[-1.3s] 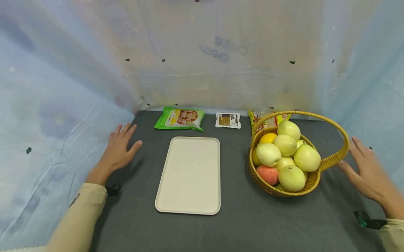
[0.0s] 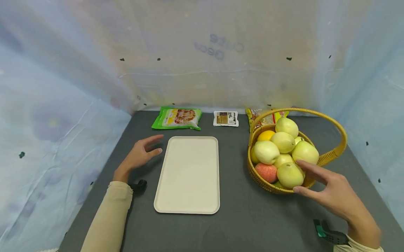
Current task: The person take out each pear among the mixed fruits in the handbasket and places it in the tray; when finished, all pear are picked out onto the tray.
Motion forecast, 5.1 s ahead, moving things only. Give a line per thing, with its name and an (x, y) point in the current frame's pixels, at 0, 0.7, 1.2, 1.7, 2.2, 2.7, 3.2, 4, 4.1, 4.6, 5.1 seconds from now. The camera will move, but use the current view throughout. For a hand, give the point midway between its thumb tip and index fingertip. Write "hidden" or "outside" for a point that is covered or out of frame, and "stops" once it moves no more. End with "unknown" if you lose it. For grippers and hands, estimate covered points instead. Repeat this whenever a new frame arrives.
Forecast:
pale green pear: (290, 175) (290, 175) (291, 175) (284, 160) (264, 145) (232, 132) (201, 127) (181, 141) (180, 142) (177, 143) (177, 143)
left hand: (159, 144) (169, 145) stops
right hand: (295, 176) (285, 174) (286, 173) (283, 160) (262, 143) (229, 131) (197, 126) (174, 140) (174, 141) (172, 142) (191, 147)

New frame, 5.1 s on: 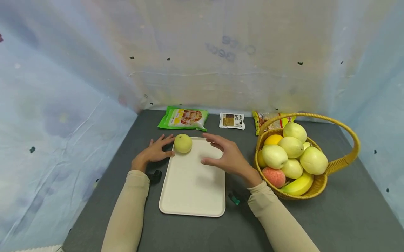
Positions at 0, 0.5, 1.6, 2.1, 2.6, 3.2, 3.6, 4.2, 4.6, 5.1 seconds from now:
pale green pear: (275, 157) (275, 157) (275, 157) (272, 156) (270, 157) (270, 154) (248, 146) (212, 141) (204, 143) (201, 144)
right hand: (199, 148) (246, 158) (286, 164) (270, 157) (268, 156) (266, 153) (246, 145) (209, 139) (201, 141) (198, 143)

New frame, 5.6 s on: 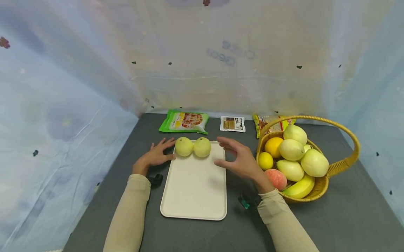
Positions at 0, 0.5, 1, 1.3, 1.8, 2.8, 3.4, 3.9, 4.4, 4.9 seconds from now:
pale green pear: (314, 163) (314, 163) (314, 163) (314, 163) (312, 163) (299, 161) (250, 153) (212, 154) (191, 158) (185, 163)
right hand: (214, 151) (273, 161) (305, 159) (305, 157) (311, 159) (298, 159) (249, 151) (210, 152) (188, 157) (181, 162)

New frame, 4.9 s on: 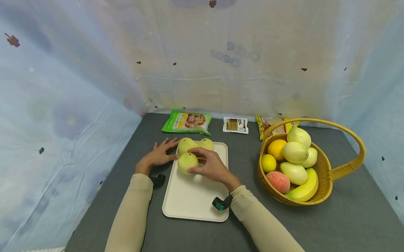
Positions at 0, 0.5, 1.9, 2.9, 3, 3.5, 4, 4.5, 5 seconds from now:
pale green pear: (295, 153) (295, 153) (295, 153) (293, 151) (293, 152) (298, 151) (293, 154) (269, 159) (234, 159)
right hand: (184, 162) (179, 164) (300, 165) (291, 151) (292, 151) (297, 149) (295, 154) (269, 158) (233, 159)

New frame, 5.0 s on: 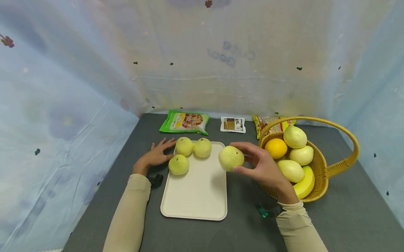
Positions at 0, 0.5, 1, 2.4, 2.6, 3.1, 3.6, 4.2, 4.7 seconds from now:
pale green pear: (231, 158) (208, 161) (203, 166) (200, 164) stops
pale green pear: (295, 137) (295, 137) (295, 137) (295, 137) (295, 137) (295, 137) (295, 137) (292, 137) (281, 152)
right hand: (230, 158) (206, 161) (200, 164) (271, 149) (282, 141) (291, 129) (292, 131) (289, 133) (280, 150)

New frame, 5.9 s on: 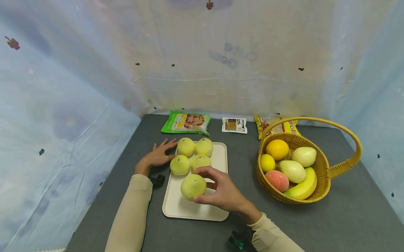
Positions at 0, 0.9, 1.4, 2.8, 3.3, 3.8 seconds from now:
pale green pear: (193, 187) (176, 182) (176, 179) stops
right hand: (191, 187) (171, 183) (173, 180) (296, 163) (293, 165) (286, 168)

